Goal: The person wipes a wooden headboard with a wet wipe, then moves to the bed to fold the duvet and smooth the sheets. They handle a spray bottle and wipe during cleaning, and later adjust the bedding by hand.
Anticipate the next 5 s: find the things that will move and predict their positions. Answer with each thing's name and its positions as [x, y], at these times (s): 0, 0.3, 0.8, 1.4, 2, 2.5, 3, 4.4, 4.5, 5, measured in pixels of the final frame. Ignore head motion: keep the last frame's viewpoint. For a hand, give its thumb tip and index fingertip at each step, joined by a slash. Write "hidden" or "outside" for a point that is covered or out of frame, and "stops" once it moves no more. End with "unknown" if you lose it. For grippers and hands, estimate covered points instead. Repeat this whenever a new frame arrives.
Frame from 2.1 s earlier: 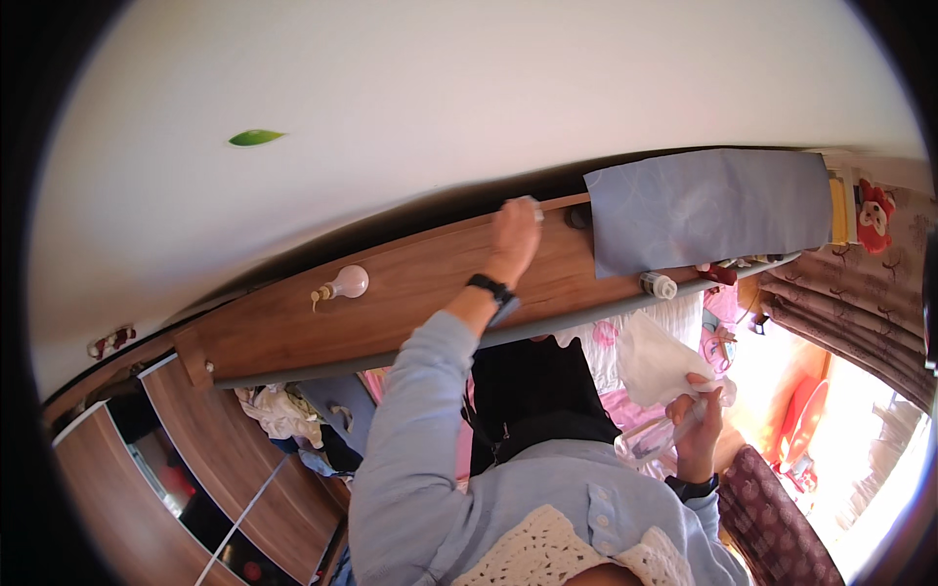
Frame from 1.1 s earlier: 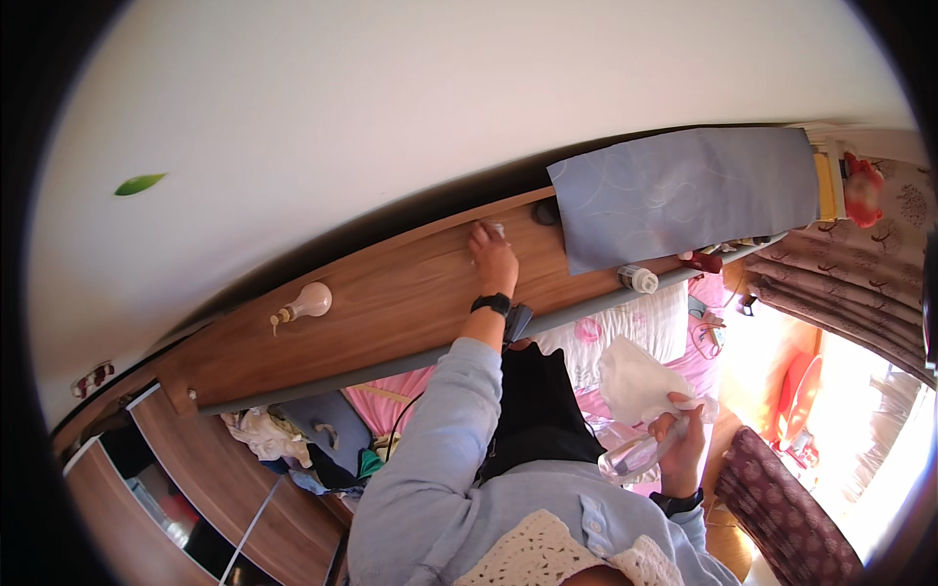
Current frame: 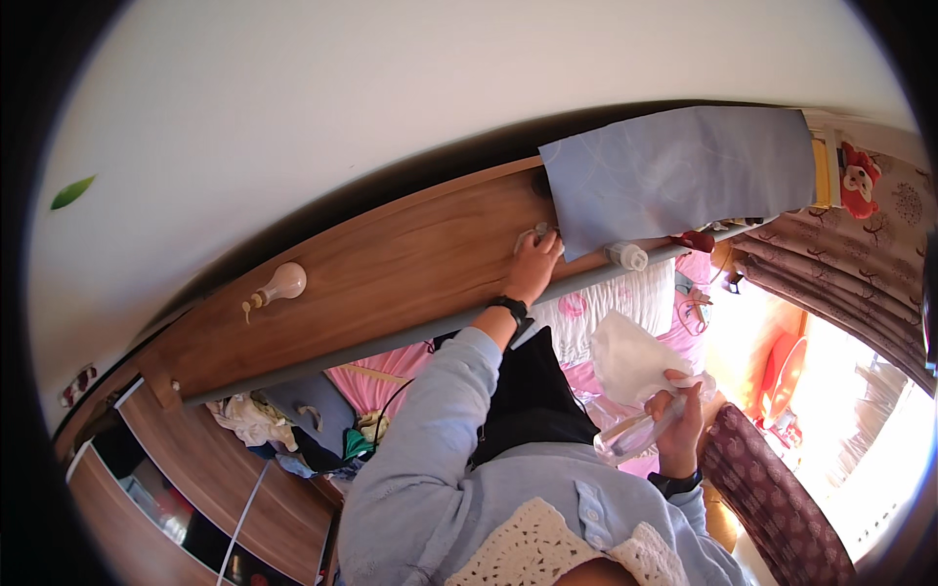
small crumpled wet wipe: [533, 236] [562, 252] [451, 221] [399, 314] [505, 268] [329, 339] [240, 364] [201, 363] [188, 362] [193, 333]
white tissue sheet: [635, 360] [629, 352] [629, 346] [599, 334] [591, 323] [539, 326] [381, 377] [263, 378] [268, 374] [257, 371]
clear spray bottle: [635, 434] [632, 431] [634, 425] [615, 417] [619, 406] [571, 412] [410, 460] [285, 453] [290, 450] [277, 440]
left hand: [555, 252]/[562, 240] [566, 268]/[576, 257] [461, 238]/[465, 220] [411, 327]/[413, 312] [522, 287]/[523, 274] [352, 347]/[346, 330] [253, 371]/[244, 357] [213, 363]/[201, 349] [198, 361]/[186, 350] [204, 327]/[195, 318]
right hand: [701, 383]/[666, 373] [699, 377]/[662, 368] [700, 368]/[662, 359] [681, 345]/[638, 342] [681, 332]/[634, 328] [630, 332]/[579, 332] [425, 407]/[399, 390] [255, 403]/[257, 391] [261, 401]/[263, 389] [247, 386]/[252, 379]

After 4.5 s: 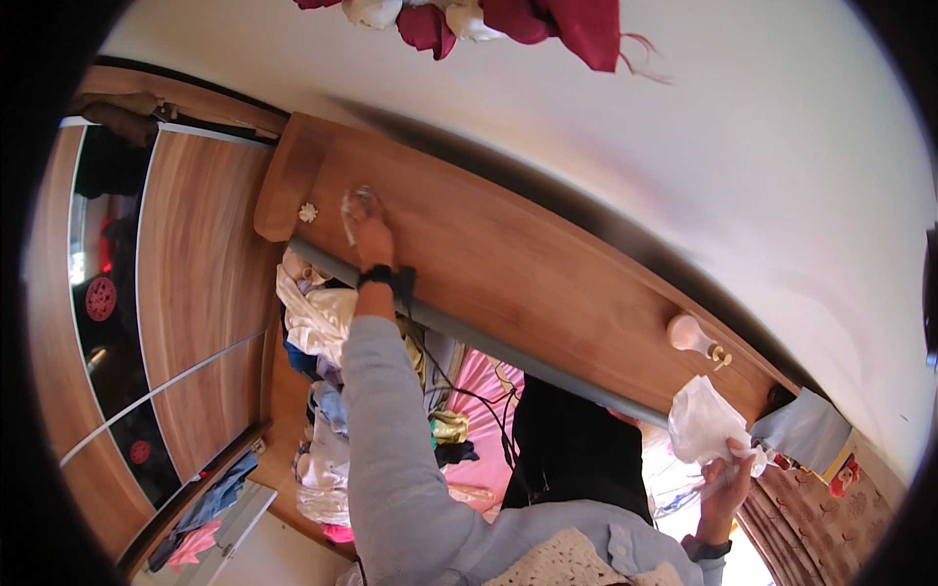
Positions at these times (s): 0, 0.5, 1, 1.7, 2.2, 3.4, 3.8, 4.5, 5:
small crumpled wet wipe: [356, 207] [431, 198] [368, 236] [404, 186] [410, 246] [550, 327] [404, 254] [612, 361] [678, 408]
white tissue sheet: [705, 422] [689, 409] [689, 408] [687, 403] [701, 410] [704, 460] [706, 474] [713, 496] [718, 510]
clear spray bottle: [690, 494] [681, 481] [681, 477] [681, 469] [688, 484] [679, 519] [679, 530] [683, 547] [696, 551]
left hand: [374, 221]/[373, 193] [461, 214]/[458, 190] [411, 240]/[400, 220] [426, 195]/[425, 176] [438, 267]/[436, 243] [534, 350]/[557, 340] [414, 265]/[416, 239] [597, 376]/[611, 376] [662, 421]/[672, 420]
right hand: [756, 457]/[731, 442] [747, 439]/[720, 426] [748, 436]/[720, 422] [748, 430]/[720, 417] [756, 442]/[728, 429] [743, 497]/[724, 479] [737, 509]/[720, 491] [734, 531]/[720, 513] [732, 540]/[723, 525]

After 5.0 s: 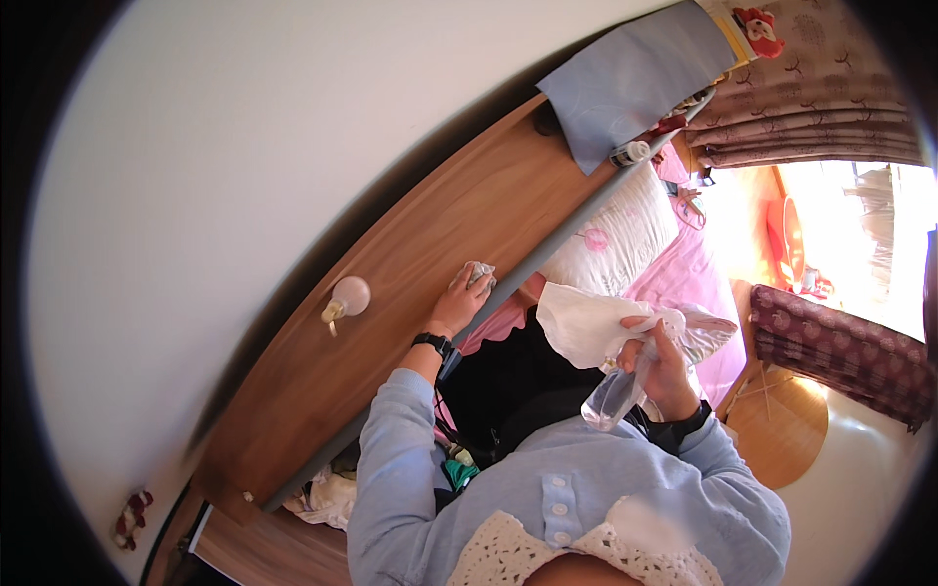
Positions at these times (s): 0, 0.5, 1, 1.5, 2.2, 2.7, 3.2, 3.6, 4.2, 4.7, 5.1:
small crumpled wet wipe: [479, 272] [570, 194] [504, 175] [497, 212] [395, 271] [455, 264] [468, 285] [431, 381] [412, 563] [383, 513] [383, 513]
white tissue sheet: [585, 325] [679, 260] [692, 236] [710, 252] [707, 292] [704, 294] [706, 255] [638, 231] [404, 425] [343, 465] [342, 421]
clear spray bottle: [619, 391] [699, 317] [718, 292] [725, 306] [715, 353] [714, 358] [729, 325] [696, 276] [494, 434] [414, 482] [419, 455]
left hand: [483, 300]/[490, 284] [570, 215]/[574, 210] [504, 202]/[520, 188] [502, 239]/[514, 215] [413, 276]/[403, 255] [464, 284]/[466, 266] [487, 294]/[483, 283] [452, 381]/[440, 368] [422, 555]/[406, 558] [341, 528]/[333, 521] [331, 423]/[323, 399]
right hand: [665, 318]/[625, 322] [732, 270]/[705, 268] [743, 249]/[718, 248] [754, 267]/[729, 263] [753, 308]/[731, 302] [751, 311]/[726, 305] [765, 258]/[738, 257] [719, 184]/[678, 203] [436, 392]/[416, 410] [355, 447]/[353, 446] [364, 407]/[361, 415]

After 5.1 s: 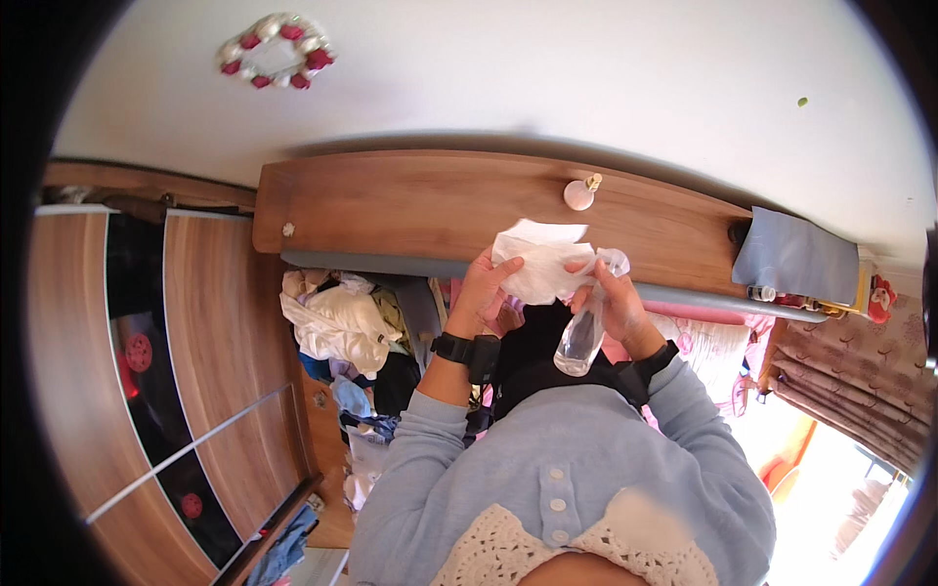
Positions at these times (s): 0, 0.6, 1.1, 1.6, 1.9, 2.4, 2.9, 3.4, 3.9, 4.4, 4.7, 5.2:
white tissue sheet: [539, 261] [476, 223] [437, 221] [315, 202] [329, 201] [368, 224] [301, 228] [296, 206] [377, 197] [529, 225] [456, 225] [590, 249]
clear spray bottle: [583, 331] [656, 323] [600, 309] [538, 288] [522, 287] [508, 293] [498, 291] [469, 284] [482, 282] [581, 276] [591, 255] [628, 247]
pink pump bottle: [580, 193] [580, 193] [580, 193] [580, 193] [580, 193] [580, 193] [580, 193] [580, 193] [580, 193] [580, 193] [578, 207] [610, 211]
left hand: [516, 257]/[520, 241] [480, 245]/[469, 217] [451, 240]/[449, 216] [326, 198]/[310, 190] [342, 189]/[323, 184] [357, 220]/[360, 217] [318, 242]/[312, 234] [306, 222]/[300, 213] [386, 207]/[380, 193] [524, 241]/[525, 228] [458, 245]/[456, 239] [585, 257]/[583, 249]
right hand: [604, 259]/[577, 266] [681, 272]/[660, 274] [628, 253]/[606, 262] [569, 231]/[548, 241] [555, 232]/[532, 243] [540, 232]/[520, 244] [524, 228]/[505, 243] [480, 233]/[477, 238] [495, 233]/[495, 237] [581, 233]/[618, 218] [580, 222]/[589, 202] [619, 224]/[621, 208]

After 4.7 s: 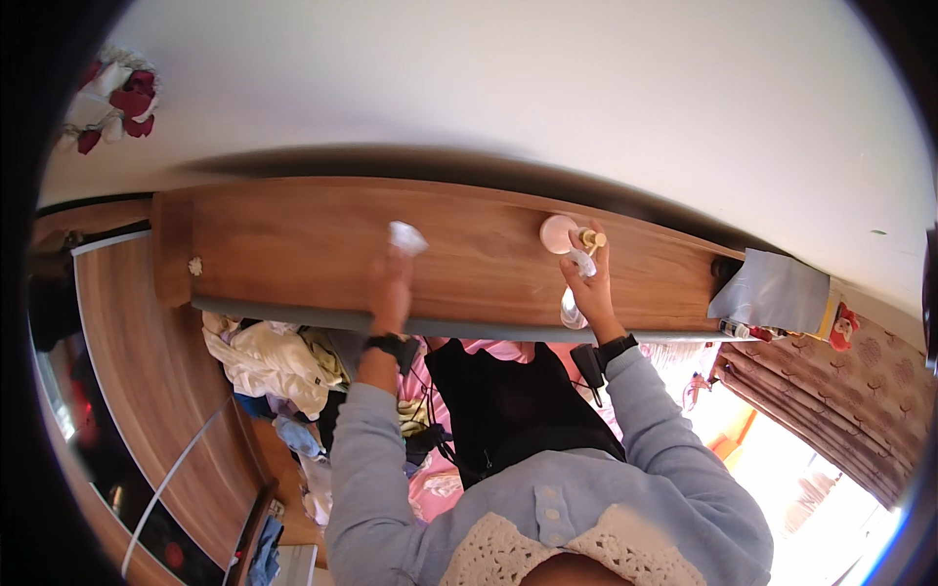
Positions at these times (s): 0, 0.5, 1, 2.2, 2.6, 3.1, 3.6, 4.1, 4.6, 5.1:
white tissue sheet: [406, 239] [565, 270] [410, 236] [625, 245] [547, 283] [649, 247] [668, 324] [418, 290] [558, 291] [576, 285]
clear spray bottle: [576, 299] [623, 299] [657, 329] [711, 305] [711, 307] [737, 322] [727, 335] [709, 298] [700, 314] [686, 357]
pink pump bottle: [563, 234] [605, 248] [647, 284] [715, 271] [716, 273] [742, 287] [732, 301] [717, 267] stops
left hand: [408, 265]/[406, 255] [559, 280]/[556, 269] [442, 259]/[428, 237] [622, 269]/[624, 251] [548, 311]/[548, 298] [644, 267]/[654, 249] [657, 331]/[666, 328] [416, 324]/[438, 296] [553, 299]/[547, 262] [569, 272]/[567, 259]
right hand: [566, 258]/[579, 231] [616, 270]/[620, 249] [668, 308]/[670, 288] [727, 279]/[736, 273] [727, 283]/[735, 275] [752, 309]/[756, 298] [738, 320]/[749, 311] [726, 272]/[732, 267] [718, 290]/[734, 281] [703, 336]/[717, 324]

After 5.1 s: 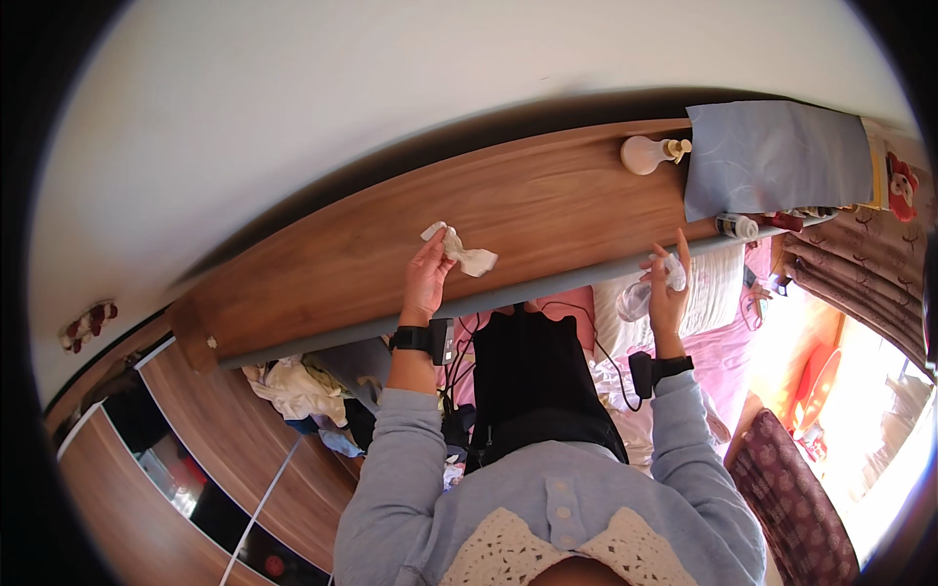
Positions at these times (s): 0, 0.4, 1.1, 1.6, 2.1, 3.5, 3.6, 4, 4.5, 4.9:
white tissue sheet: [460, 251] [446, 256] [537, 263] [519, 273] [507, 190] [509, 139] [458, 151] [288, 227] [205, 280] [179, 298]
clear spray bottle: [640, 294] [633, 299] [641, 320] [644, 336] [639, 333] [623, 325] [616, 324] [498, 337] [327, 361] [295, 352]
left hand: [438, 242]/[442, 227] [429, 256]/[427, 243] [539, 271]/[538, 264] [516, 291]/[519, 280] [504, 211]/[503, 203] [514, 159]/[511, 156] [466, 171]/[461, 168] [287, 237]/[285, 225] [198, 285]/[202, 278] [180, 304]/[178, 300]
right hand: [657, 259]/[681, 233] [648, 266]/[672, 238] [658, 296]/[674, 268] [666, 313]/[676, 288] [662, 309]/[667, 284] [652, 296]/[645, 271] [642, 292]/[634, 266] [509, 304]/[503, 273] [315, 332]/[320, 308] [281, 326]/[290, 302]

